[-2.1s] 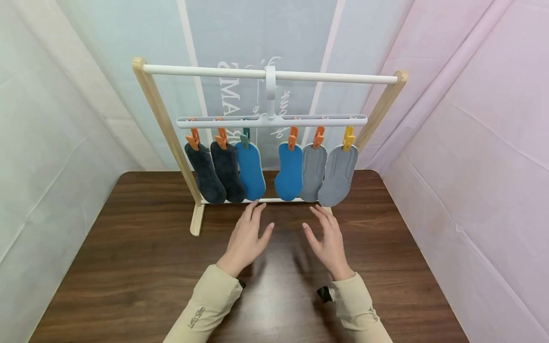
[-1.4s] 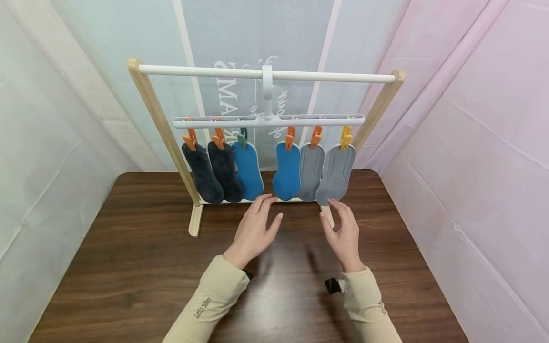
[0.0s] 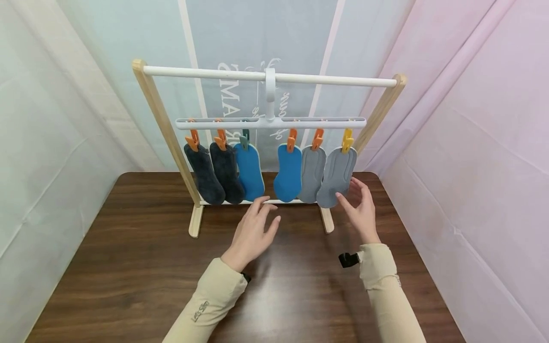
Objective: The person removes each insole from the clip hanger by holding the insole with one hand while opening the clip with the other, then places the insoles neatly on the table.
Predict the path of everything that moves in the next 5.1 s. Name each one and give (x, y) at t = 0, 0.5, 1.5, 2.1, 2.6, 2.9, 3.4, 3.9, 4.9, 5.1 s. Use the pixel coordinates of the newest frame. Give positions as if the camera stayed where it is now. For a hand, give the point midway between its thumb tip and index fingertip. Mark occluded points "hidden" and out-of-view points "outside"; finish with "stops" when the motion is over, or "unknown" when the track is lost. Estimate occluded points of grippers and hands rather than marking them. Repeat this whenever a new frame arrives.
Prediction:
gray insole: (337, 177) (337, 177) (335, 180) (335, 181) (336, 182) (339, 183) (340, 187) (339, 192) stops
left hand: (282, 215) (288, 212) (298, 204) (320, 177) (334, 162) (344, 154) (350, 148) (355, 143) stops
right hand: (352, 187) (347, 183) (341, 187) (342, 188) (341, 189) (342, 190) (342, 190) (341, 193) (341, 197) (342, 199)

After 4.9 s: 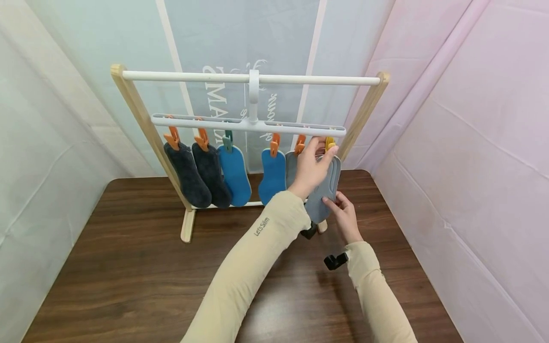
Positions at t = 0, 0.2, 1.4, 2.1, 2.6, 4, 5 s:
gray insole: (325, 190) (325, 191) (327, 200) (327, 207) (327, 211) (316, 249) (306, 264)
left hand: (340, 142) (340, 142) (343, 137) (348, 148) (349, 169) (310, 179) (303, 177)
right hand: (329, 196) (330, 198) (332, 209) (334, 214) (335, 218) (326, 254) (314, 267)

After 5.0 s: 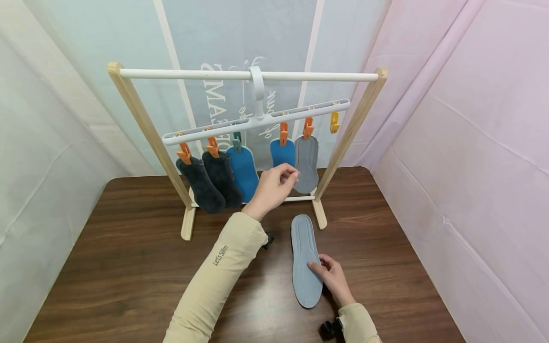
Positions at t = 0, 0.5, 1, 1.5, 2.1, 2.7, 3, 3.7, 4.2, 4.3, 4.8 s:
right hand: (314, 264) (314, 265) (317, 264) (317, 264) (323, 246) (320, 220) (321, 206) (323, 187) (322, 177) (321, 176) (316, 171)

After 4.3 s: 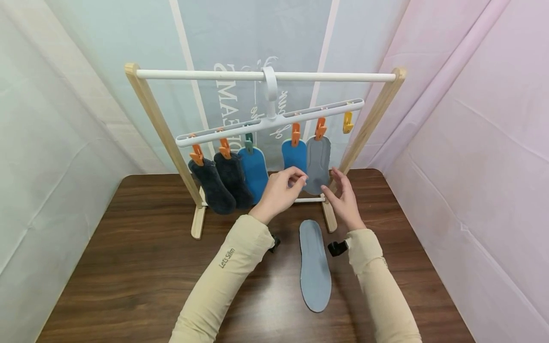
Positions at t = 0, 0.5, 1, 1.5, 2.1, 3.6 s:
gray insole: (318, 166) (318, 166) (317, 167) (317, 172) (321, 177) (333, 189)
left hand: (312, 179) (312, 178) (312, 179) (314, 175) (317, 158) (335, 129)
right hand: (334, 178) (328, 172) (323, 173) (322, 176) (325, 180) (338, 192)

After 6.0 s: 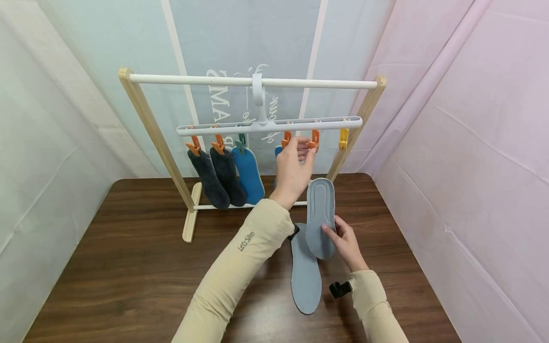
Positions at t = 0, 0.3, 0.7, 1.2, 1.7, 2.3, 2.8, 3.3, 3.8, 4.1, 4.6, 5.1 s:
gray insole: (321, 218) (319, 229) (314, 244) (307, 257) (303, 263) stops
blue insole: (279, 152) (279, 152) (279, 152) (279, 152) (279, 152) (279, 152) (279, 152) (279, 152) (279, 152) (279, 152) (279, 152) (279, 174)
left hand: (317, 144) (311, 157) (296, 160) (286, 159) (282, 159) (279, 161) stops
right hand: (328, 225) (327, 232) (322, 245) (316, 255) (315, 259) (318, 258) (319, 263) (320, 257) (311, 230) (306, 219) (305, 203) (299, 191)

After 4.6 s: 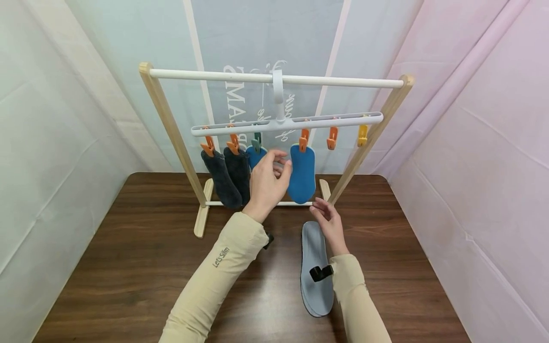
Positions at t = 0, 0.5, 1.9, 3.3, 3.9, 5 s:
blue insole: (302, 174) (301, 174) (303, 177) (299, 187) (299, 193) (301, 206)
left hand: (294, 158) (292, 159) (299, 150) (312, 132) stops
right hand: (318, 204) (313, 191) (311, 187) (306, 196) (307, 202) (310, 215)

